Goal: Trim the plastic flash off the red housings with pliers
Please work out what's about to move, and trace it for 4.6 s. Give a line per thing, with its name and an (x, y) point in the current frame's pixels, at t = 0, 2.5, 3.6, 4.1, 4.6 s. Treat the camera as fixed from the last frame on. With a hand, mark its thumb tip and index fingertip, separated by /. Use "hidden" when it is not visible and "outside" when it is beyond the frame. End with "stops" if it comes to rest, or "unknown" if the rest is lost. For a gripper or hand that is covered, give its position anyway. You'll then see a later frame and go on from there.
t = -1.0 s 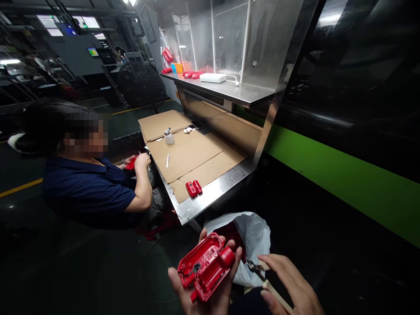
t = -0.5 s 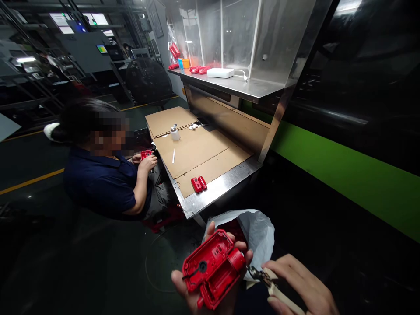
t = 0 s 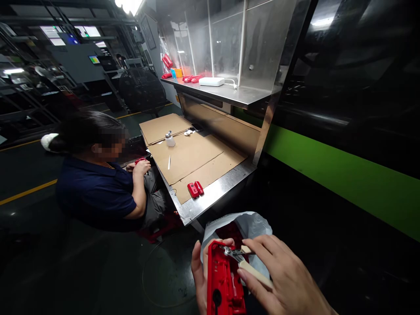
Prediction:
red plastic housing: (224, 280) (220, 264) (218, 298) hidden hidden
cream-handled cutting pliers: (244, 261) (253, 265) (232, 294) (219, 296) (219, 298)
left hand: (204, 263)/(199, 246) (203, 266)/(203, 233) (194, 267)/(222, 264) unknown
right hand: (245, 267)/(242, 246) (247, 264)/(249, 269) (235, 306)/(234, 269) (219, 304)/(221, 279) (219, 306)/(221, 284)

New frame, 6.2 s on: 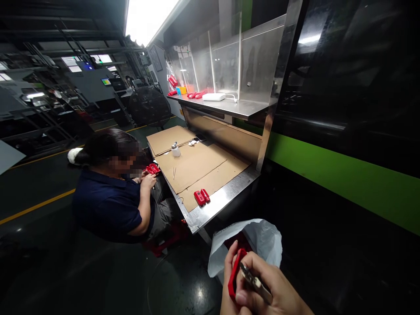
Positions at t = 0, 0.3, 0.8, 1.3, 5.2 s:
red plastic housing: (237, 276) (242, 270) (250, 259) (226, 263) (206, 163)
red plastic housing: (201, 197) (201, 197) (201, 197) (201, 197) (254, 289)
cream-handled cutting pliers: (253, 281) (260, 281) (268, 275) (317, 232) hidden
left hand: (241, 279)/(237, 245) (244, 283)/(231, 238) (249, 277)/(237, 236) (203, 284)/(212, 238) (246, 294)/(237, 249)
right hand: (236, 302)/(244, 289) (245, 286)/(247, 281) (253, 277)/(252, 273) (297, 220)/(303, 219) unknown

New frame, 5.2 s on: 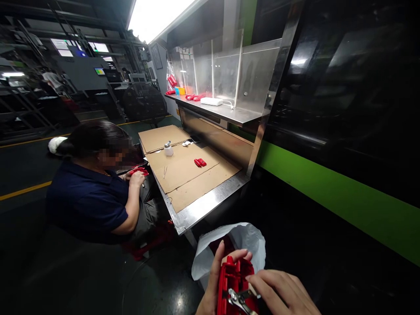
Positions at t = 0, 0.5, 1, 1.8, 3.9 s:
red plastic housing: (236, 285) (233, 283) (223, 276) hidden (221, 300)
cream-handled cutting pliers: hidden hidden (267, 291) outside (319, 273)
left hand: (228, 290)/(223, 247) (226, 283)/(222, 242) (192, 262)/(230, 241) unknown

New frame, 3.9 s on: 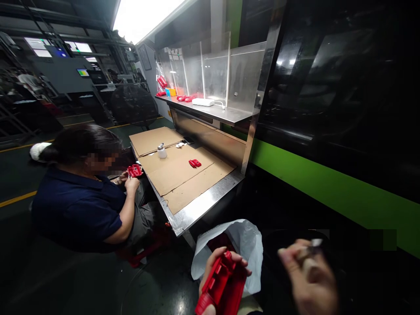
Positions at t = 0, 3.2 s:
red plastic housing: (222, 285) (229, 276)
cream-handled cutting pliers: (310, 256) (245, 248)
left hand: (209, 292)/(224, 246) (233, 255)/(216, 239)
right hand: (283, 254)/(290, 257) (243, 253)/(245, 251)

